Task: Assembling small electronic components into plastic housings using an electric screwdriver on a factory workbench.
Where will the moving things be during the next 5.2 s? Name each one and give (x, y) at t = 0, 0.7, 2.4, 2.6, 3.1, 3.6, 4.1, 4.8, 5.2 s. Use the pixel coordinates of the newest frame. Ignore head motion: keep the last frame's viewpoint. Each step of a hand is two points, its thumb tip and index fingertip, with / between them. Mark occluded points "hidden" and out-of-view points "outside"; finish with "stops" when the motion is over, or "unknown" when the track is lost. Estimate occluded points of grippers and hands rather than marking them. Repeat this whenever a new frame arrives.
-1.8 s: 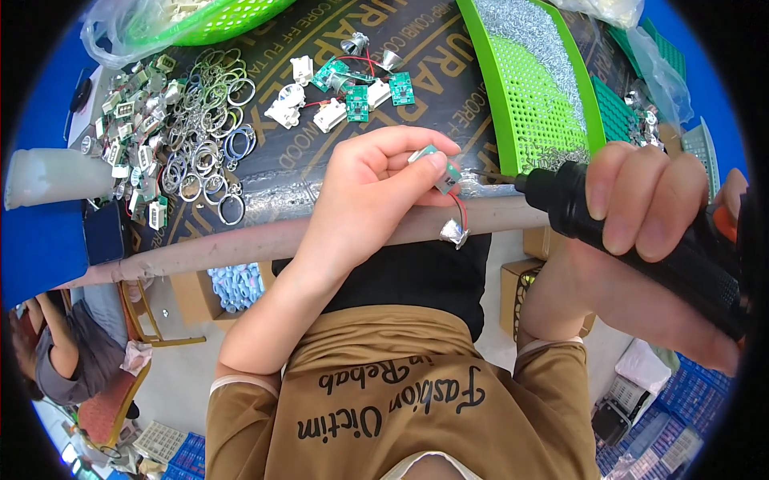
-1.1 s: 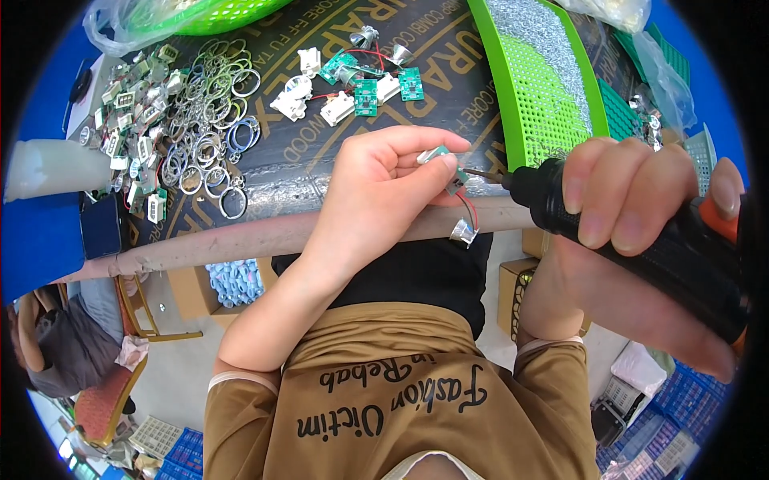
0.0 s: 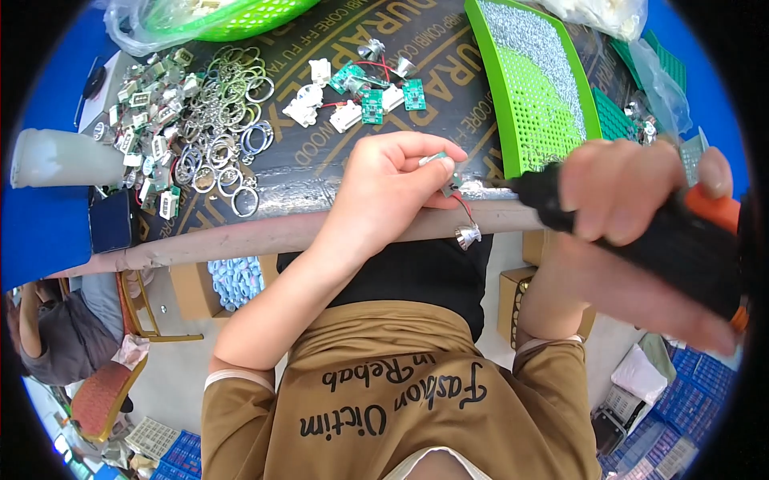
black and orange electric screwdriver: (637, 222) (653, 86) (639, 85) stops
assembled LED module with white housing: (443, 173) (263, 133) (119, 53) (84, 66) (199, 75) (396, 186) (388, 208) (386, 205) (388, 197)
left hand: (454, 164)/(464, 161) (276, 137)/(270, 101) (118, 64)/(122, 45) (74, 76)/(79, 54) (160, 96)/(196, 28) (381, 200)/(375, 149) (376, 230)/(357, 168) (367, 212)/(359, 168) (366, 210)/(359, 163)
right hand: (694, 397)/(725, 155) (684, 114)/(622, 51) (444, 165)/(440, 159) (446, 169)/(442, 163) (412, 191)/(405, 177) (406, 224)/(438, 165) (404, 233)/(434, 192) (405, 232)/(432, 183) (408, 223)/(430, 174)

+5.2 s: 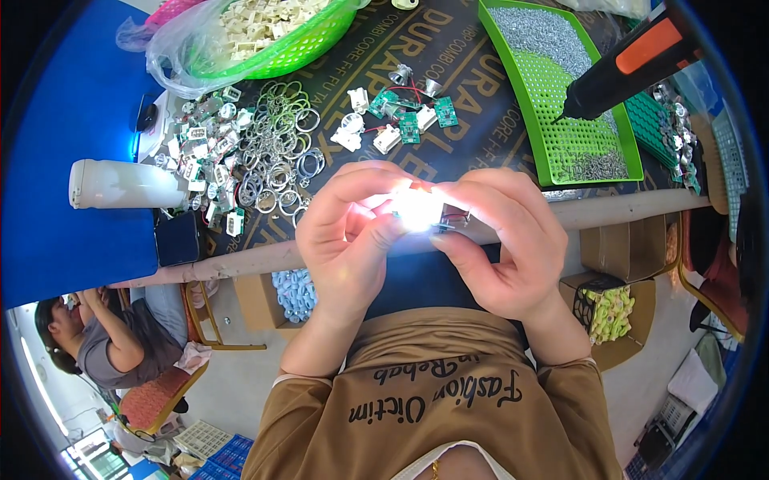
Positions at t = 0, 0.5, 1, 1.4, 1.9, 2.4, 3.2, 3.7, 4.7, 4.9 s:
assembled LED module with white housing: (419, 210) (420, 195) (422, 186) (165, 131) (178, 112) (172, 130) (384, 210) (302, 173) (208, 191) (189, 187)
green circuit board with wired LED reflector: (383, 102) (383, 102) (383, 102) (383, 102) (398, 74) (440, 184) (415, 200) stops
left hand: (403, 223)/(393, 184) (410, 208)/(396, 170) (411, 199)/(399, 160) (170, 139)/(156, 128) (177, 117)/(172, 109) (165, 142)/(166, 132) (404, 231)/(386, 190) (297, 178)/(289, 164) (217, 194)/(206, 185) (208, 183)/(199, 184)
right hand: (442, 231)/(450, 188) (443, 219)/(444, 180) (442, 212)/(444, 169) (474, 107)/(461, 83) (450, 83)/(449, 59) (495, 169)/(478, 134) (459, 212)/(472, 183) (461, 212)/(469, 171) (458, 207)/(451, 199) (457, 207)/(452, 201)

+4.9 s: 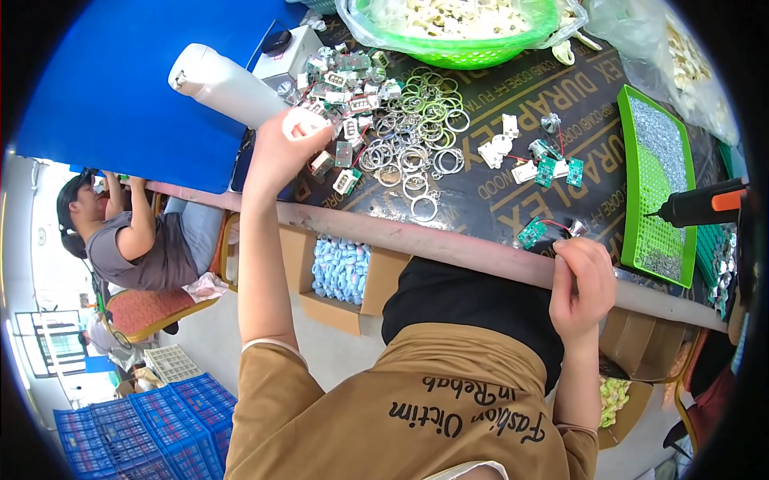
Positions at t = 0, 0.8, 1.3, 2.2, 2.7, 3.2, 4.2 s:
assembled LED module with white housing: (305, 125) (285, 70) (523, 166) (558, 236) (555, 240) (553, 236) (552, 234)
left hand: (328, 130)/(316, 126) (290, 58)/(290, 57) (403, 111)/(452, 91) (512, 270)/(516, 222) (514, 275)/(523, 231) (518, 263)/(523, 210) (521, 246)/(527, 196)
right hand: (561, 254)/(563, 248) (558, 256)/(561, 250) (506, 252)/(556, 161) (539, 236)/(555, 212) (535, 238)/(555, 213) (533, 238)/(551, 210) (535, 239)/(552, 204)

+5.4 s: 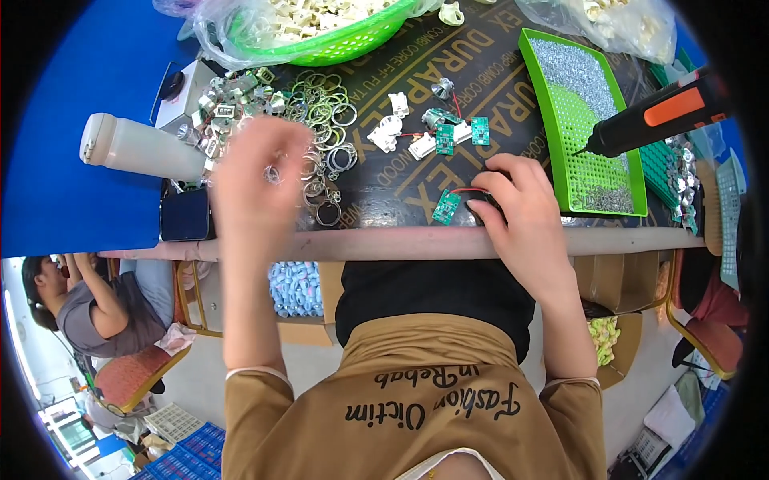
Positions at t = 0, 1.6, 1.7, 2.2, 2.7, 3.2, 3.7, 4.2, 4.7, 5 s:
green circuit board with wired LED reflector: (447, 206) (480, 221) (480, 221) (509, 207) (478, 218) (478, 219) (464, 218) (471, 245) stops
white plastic housing: (422, 146) (460, 216) (460, 217) (467, 214) (454, 218) (452, 220) (440, 216) (462, 232) stops
left hand: (303, 143)/(296, 135) (461, 244)/(475, 193) (463, 245)/(475, 193) (463, 233)/(477, 194) (466, 241)/(475, 189) (460, 238)/(474, 194) (458, 227)/(462, 202) (463, 258)/(437, 193) (461, 255)/(428, 199) (459, 252)/(432, 199)
right hand: (484, 203)/(486, 182) (495, 222)/(503, 202) (496, 222)/(504, 203) (521, 212)/(533, 194) (496, 239)/(492, 224) (492, 241)/(494, 225) (495, 239)/(502, 220) (479, 259)/(481, 219) (479, 249)/(480, 216) (478, 248)/(477, 216)

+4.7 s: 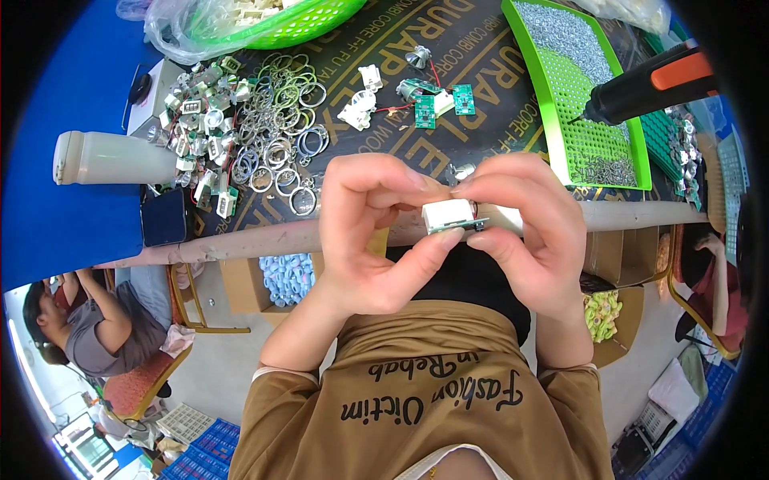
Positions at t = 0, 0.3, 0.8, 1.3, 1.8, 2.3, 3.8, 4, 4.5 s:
black and orange electric screwdriver: (652, 84) (652, 84) (652, 84) (652, 84) (652, 84) (652, 84) (699, 95) (696, 95) (688, 89)
green circuit board with wired LED reflector: (459, 226) (459, 225) (458, 223) (460, 226) (463, 219) (492, 196) (492, 185) stops
white plastic housing: (447, 214) (447, 213) (446, 212) (447, 214) (451, 208) (485, 181) (489, 166) stops
left hand: (450, 240)/(407, 177) (448, 236)/(412, 178) (450, 242)/(406, 178) (444, 239)/(409, 179) (453, 235)/(416, 173) (482, 207)/(465, 116) (492, 184)/(490, 184) (493, 183)/(487, 184) (500, 180)/(492, 179)
right hand: (471, 231)/(470, 194) (470, 230)/(467, 194) (468, 235)/(465, 194) (469, 234)/(466, 192) (474, 226)/(472, 191) (499, 211)/(500, 178) (688, 67)/(671, 46) (697, 75)/(668, 44) (673, 64)/(658, 46)

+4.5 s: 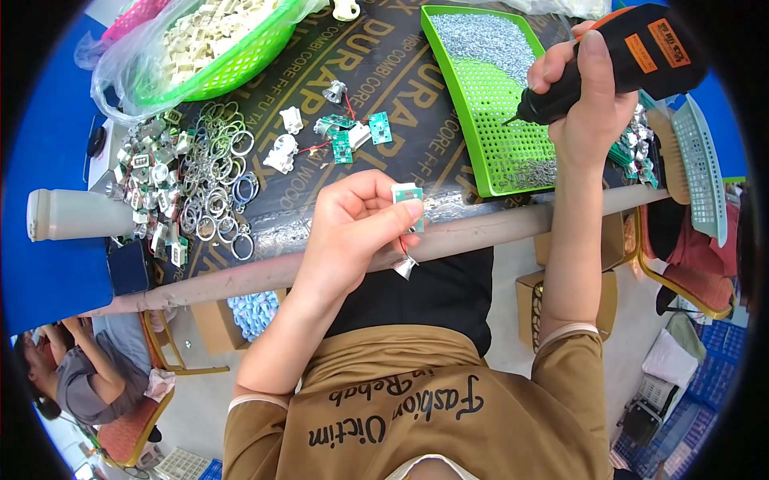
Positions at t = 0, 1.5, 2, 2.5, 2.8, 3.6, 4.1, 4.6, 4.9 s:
black and orange electric screwdriver: (610, 66) (582, 268) (575, 269) (547, 259) (562, 270) (605, 69) (606, 68) (614, 85) (604, 225)
green circuit board with wired LED reflector: (410, 205) (437, 206) (437, 204) (438, 198) (442, 204) (406, 192) stops
white plastic housing: (404, 190) (424, 205) (425, 204) (423, 202) (427, 204) hidden hidden hidden hidden
left hand: (417, 204)/(410, 204) (433, 221)/(426, 217) (433, 220)/(425, 218) (431, 217)/(424, 215) (436, 219)/(429, 215) (406, 187)/(415, 161) (405, 187)/(415, 165) (402, 185)/(414, 158) (408, 191)/(419, 162)
right hand: (595, 43)/(578, 29) outside/(623, 400) outside/(622, 390) (562, 466)/(607, 349) (659, 416)/(658, 226) (677, 94)/(583, 26) (673, 92)/(579, 27) (708, 142)/(608, 27) (700, 340)/(715, 207)

